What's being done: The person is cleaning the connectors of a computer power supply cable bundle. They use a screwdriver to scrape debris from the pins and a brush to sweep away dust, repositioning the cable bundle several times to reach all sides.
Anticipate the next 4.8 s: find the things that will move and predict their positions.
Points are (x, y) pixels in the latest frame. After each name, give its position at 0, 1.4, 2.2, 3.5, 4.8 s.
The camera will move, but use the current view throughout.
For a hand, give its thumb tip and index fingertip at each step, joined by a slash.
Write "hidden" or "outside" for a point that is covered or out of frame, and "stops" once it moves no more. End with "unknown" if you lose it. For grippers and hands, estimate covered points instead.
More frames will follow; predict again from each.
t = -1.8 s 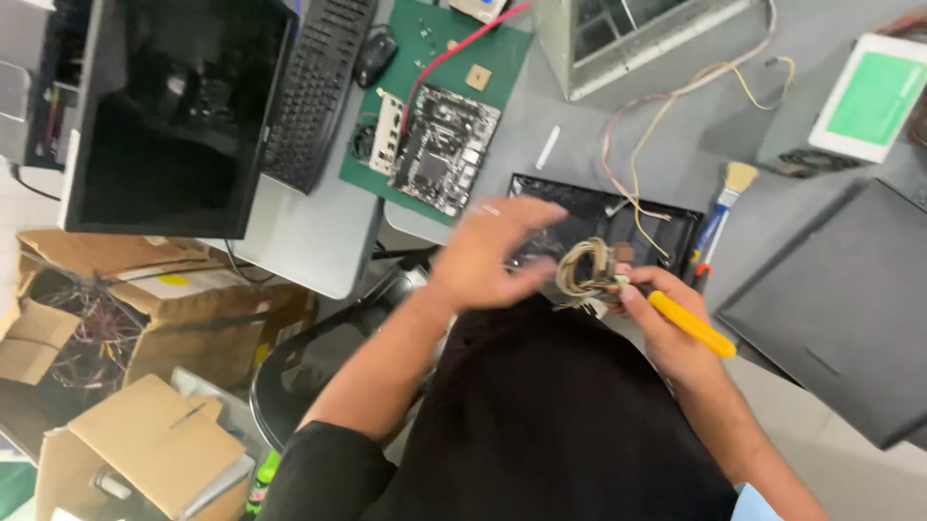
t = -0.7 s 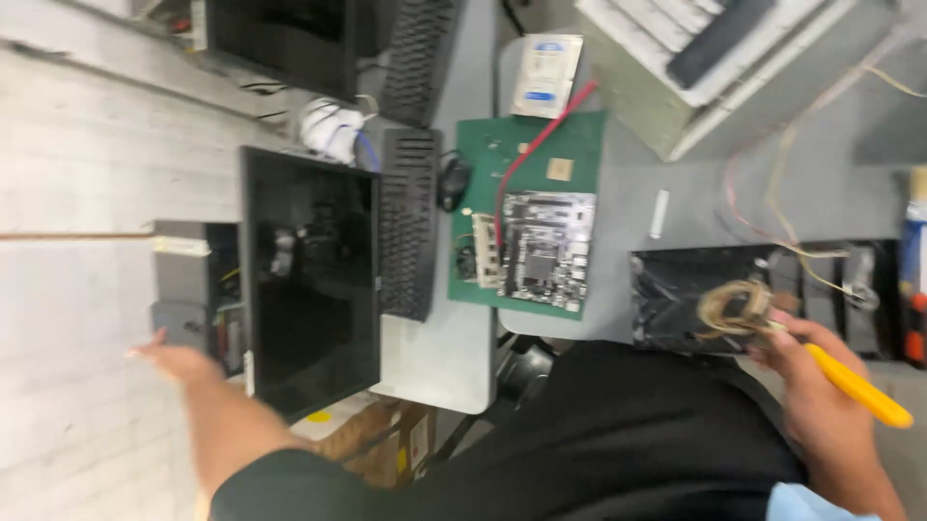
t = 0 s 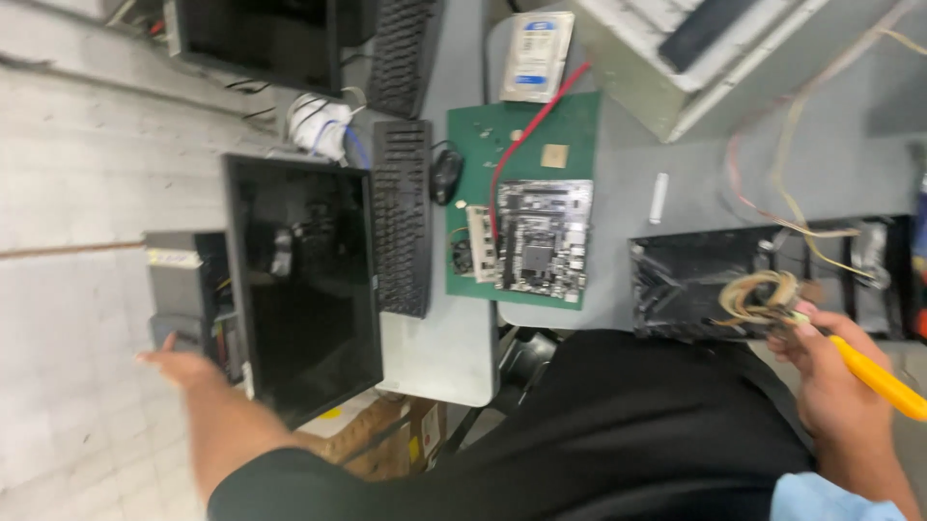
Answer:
coiled multicolored cable bundle with connector board: (763, 300) (885, 361) outside outside outside
yellow-handled flathead screwdriver: (863, 368) outside outside outside outside
left hand: (140, 358)/(174, 330) (910, 435)/outside outside (906, 506)/outside outside
right hand: (800, 322)/(797, 316) (925, 376)/(909, 372) outside outside outside

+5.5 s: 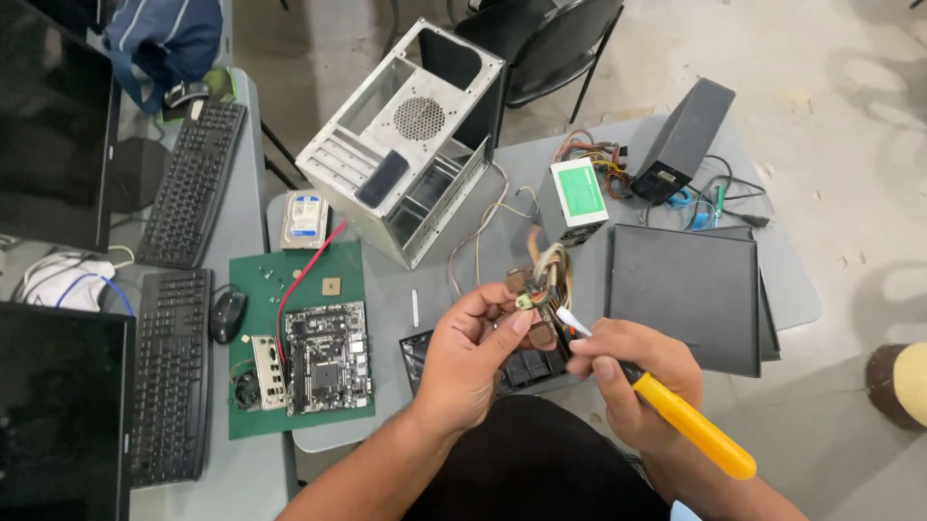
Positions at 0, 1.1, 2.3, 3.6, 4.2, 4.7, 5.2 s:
coiled multicolored cable bundle with connector board: (545, 284) (534, 287) (521, 304) (527, 300) (548, 307) (540, 310) (526, 311)
yellow-handled flathead screwdriver: (659, 395) (616, 412) (602, 417) (616, 418) (615, 439) (607, 442) (617, 438)
left hand: (525, 317)/(521, 306) (519, 337)/(503, 326) (514, 345)/(499, 337) (501, 330)/(495, 323) (508, 352)/(510, 335) (511, 355)/(510, 340) (506, 355)/(495, 342)
right hand: (601, 357)/(575, 351) (568, 368)/(552, 356) (554, 368)/(540, 360) (565, 383)/(553, 376) (586, 414)/(577, 399) (575, 412)/(563, 400) (585, 407)/(566, 397)

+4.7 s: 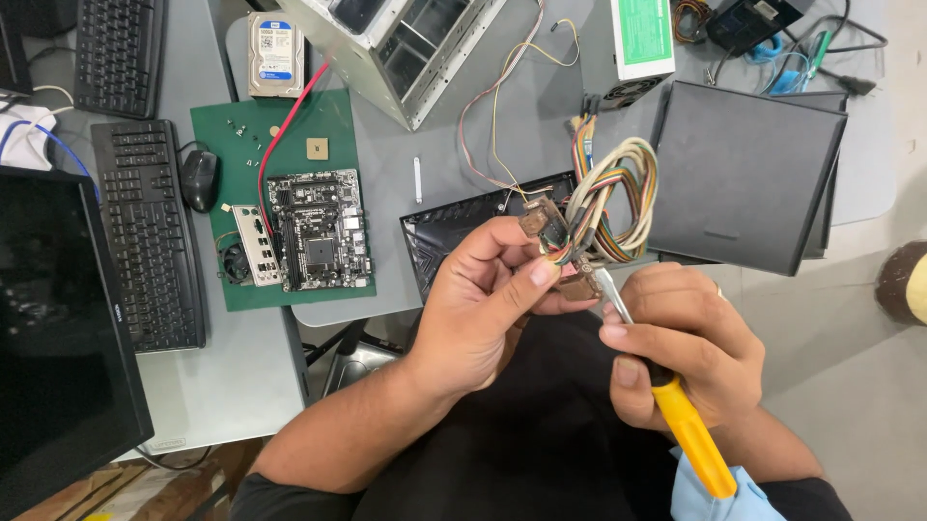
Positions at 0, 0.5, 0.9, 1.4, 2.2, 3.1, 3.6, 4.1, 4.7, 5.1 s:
coiled multicolored cable bundle with connector board: (597, 211) (576, 212) (582, 196) (586, 210) (529, 208) (520, 214) (526, 220) (523, 214) stops
yellow-handled flathead screwdriver: (671, 394) (687, 393) (701, 407) (700, 380) (625, 341) (581, 367) (588, 371) (585, 371) stops
left hand: (549, 270)/(547, 248) (542, 270)/(528, 252) (534, 268)/(531, 248) (536, 253)/(534, 243) (459, 207)/(488, 217) (439, 216)/(474, 209) (450, 220)/(483, 216) stops
right hand: (630, 352)/(614, 334) (649, 352)/(617, 329) (687, 386)/(614, 340) (681, 366)/(607, 324) (580, 336)/(546, 298) (527, 340)/(513, 319) (532, 339)/(519, 324) (530, 337)/(520, 323) (529, 335)/(516, 322) (529, 343)/(515, 327)

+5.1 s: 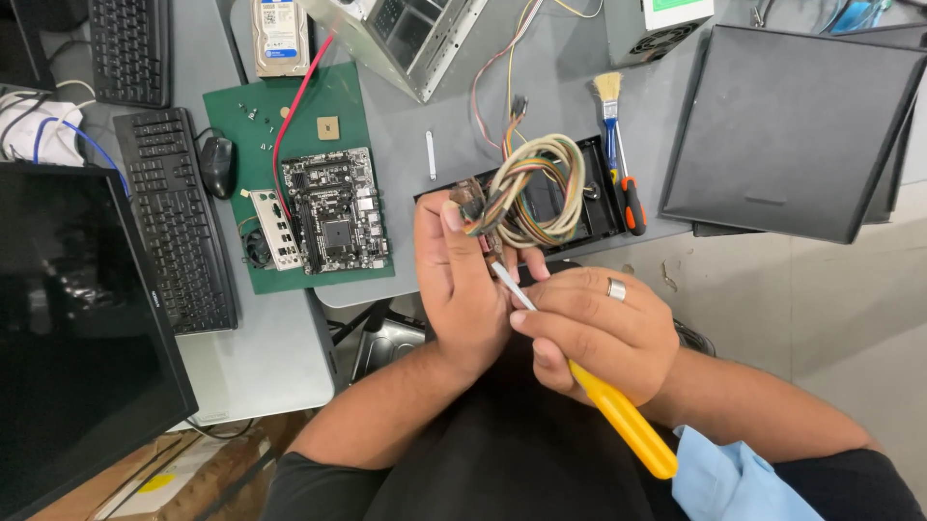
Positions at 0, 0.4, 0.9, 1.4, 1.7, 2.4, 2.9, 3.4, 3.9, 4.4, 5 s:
coiled multicolored cable bundle with connector board: (523, 194) (524, 199) (524, 190) (524, 197) (519, 193) (517, 188) (470, 186) (483, 194) (488, 187) (453, 196) (489, 165)
yellow-handled flathead screwdriver: (587, 378) (594, 384) (586, 381) (587, 378) (590, 386) (597, 379) (652, 143) (638, 186) (616, 161) (651, 138) (690, 153)
paintbrush with blue and yellow handle: (611, 133) (611, 133) (611, 133) (611, 133) (611, 133) (611, 133) (611, 133) (611, 133) (612, 118) (570, 112) (801, 156)
left hand: (445, 209)/(481, 209) (447, 217)/(483, 212) (443, 214)/(475, 208) (441, 220)/(474, 212) (438, 214)/(470, 207) (437, 209)/(468, 207) (393, 203)/(428, 199) (395, 201)/(431, 205) (396, 198)/(431, 210) (373, 209)/(406, 225) (410, 172)/(434, 186)
right hand: (532, 345)/(517, 326) (540, 346)/(526, 330) (536, 347)/(521, 329) (534, 341)/(521, 327) (532, 348)/(522, 334) (536, 342)/(523, 333) (646, 150)/(645, 151) (627, 201)/(647, 198) (609, 177)/(624, 174) (634, 138)/(635, 141) (866, 172)/(853, 188)

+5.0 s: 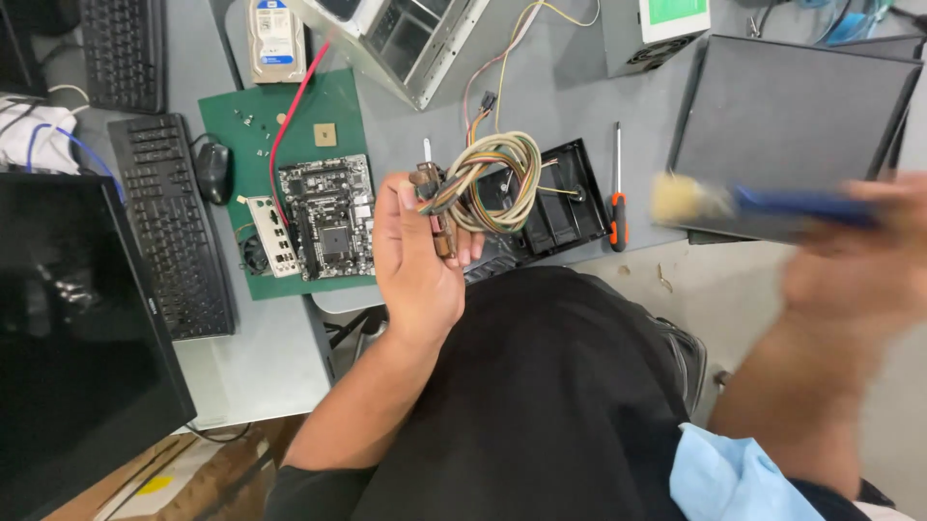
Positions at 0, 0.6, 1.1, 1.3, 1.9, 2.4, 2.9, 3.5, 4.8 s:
coiled multicolored cable bundle with connector board: (485, 185) (495, 193) (500, 187) (497, 180) (487, 176) (478, 183) (506, 193) (522, 199) (501, 207)
yellow-handled flathead screwdriver: (686, 165) (759, 202) (691, 390) (668, 395) (677, 399) (677, 422) (767, 406) (640, 428) (767, 225)
paintbrush with blue and yellow handle: (789, 207) (663, 235) (562, 339) (555, 338) (606, 331) (607, 377) hidden (587, 361) (645, 220)
left hand: (406, 193)/(430, 205) (419, 196)/(446, 208) (422, 199)/(447, 216) (421, 196)/(445, 212) (425, 207)/(450, 215) (438, 230)/(449, 213) (428, 203)/(447, 217) (442, 205)/(458, 220) (437, 193)/(453, 221)
right hand: (859, 191)/(847, 205) (731, 173)/(680, 194) (643, 343)/(603, 301) (628, 352)/(600, 306) (630, 342)/(599, 305) (623, 352)/(594, 321) (725, 346)/(684, 290) (592, 356)/(571, 349) (702, 192)/(666, 198)

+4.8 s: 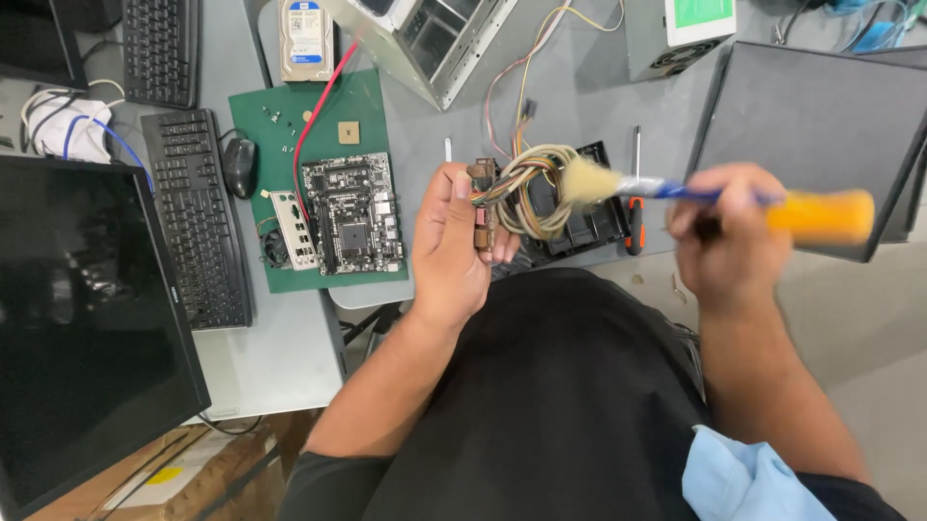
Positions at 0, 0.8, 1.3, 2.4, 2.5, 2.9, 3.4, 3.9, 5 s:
coiled multicolored cable bundle with connector board: (524, 194) (538, 204) (535, 191) (532, 186) (529, 186) (528, 193) (532, 200) (542, 195) (543, 203)
yellow-handled flathead screwdriver: (789, 219) (726, 175) (691, 383) (593, 393) (595, 394) (598, 386) (600, 389) (601, 399) (603, 371)
paintbrush with blue and yellow handle: (678, 191) (600, 159) stops
left hand: (462, 178)/(475, 207) (451, 191)/(469, 213) (440, 215)/(467, 218) (448, 230)/(473, 231) (447, 229)/(473, 233) (451, 240)/(475, 237) (455, 234)/(480, 236) (463, 224)/(489, 228) (468, 227)/(490, 234)
right hand: (723, 185)/(687, 192) (743, 145)/(676, 169) (628, 355)/(612, 325) (541, 357)/(536, 332) (542, 356)/(535, 331) (545, 353)/(536, 327) (544, 357)/(536, 336) (550, 358)/(541, 343) (543, 335)/(536, 321)

